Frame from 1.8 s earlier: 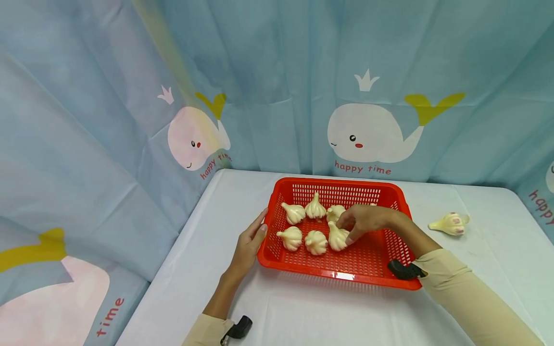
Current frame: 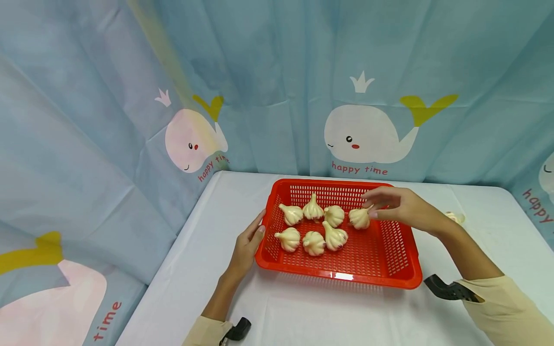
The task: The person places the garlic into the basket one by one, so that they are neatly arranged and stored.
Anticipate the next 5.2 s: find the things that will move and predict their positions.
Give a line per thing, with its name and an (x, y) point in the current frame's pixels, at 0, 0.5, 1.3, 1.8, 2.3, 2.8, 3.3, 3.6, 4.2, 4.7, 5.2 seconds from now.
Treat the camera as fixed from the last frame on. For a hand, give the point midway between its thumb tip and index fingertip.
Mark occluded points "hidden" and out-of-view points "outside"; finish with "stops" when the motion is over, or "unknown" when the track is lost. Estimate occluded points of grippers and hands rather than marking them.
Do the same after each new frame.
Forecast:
white garlic bulb: (452, 219) (452, 219) (452, 219) (452, 219) (452, 219) (448, 221) (453, 222) (454, 223) (450, 216) (438, 210) (428, 203)
right hand: (363, 208) (388, 207) (428, 215) (448, 215) (454, 214) (448, 218) (454, 221) (454, 220) (448, 215) (438, 209) (427, 201)

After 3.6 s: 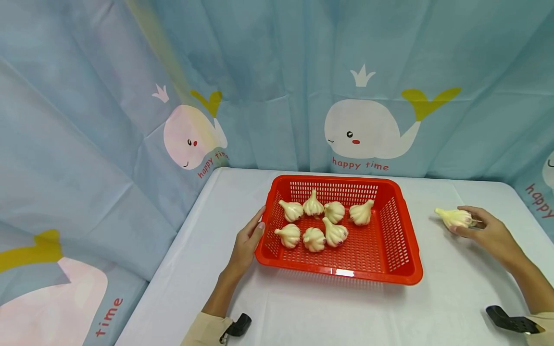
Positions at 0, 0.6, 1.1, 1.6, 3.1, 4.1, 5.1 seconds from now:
white garlic bulb: (456, 219) (452, 213) (440, 207) (430, 200) (395, 175) (365, 174) (352, 203)
right hand: (456, 216) (450, 211) (439, 206) (428, 197) (396, 173) (364, 174) (349, 203)

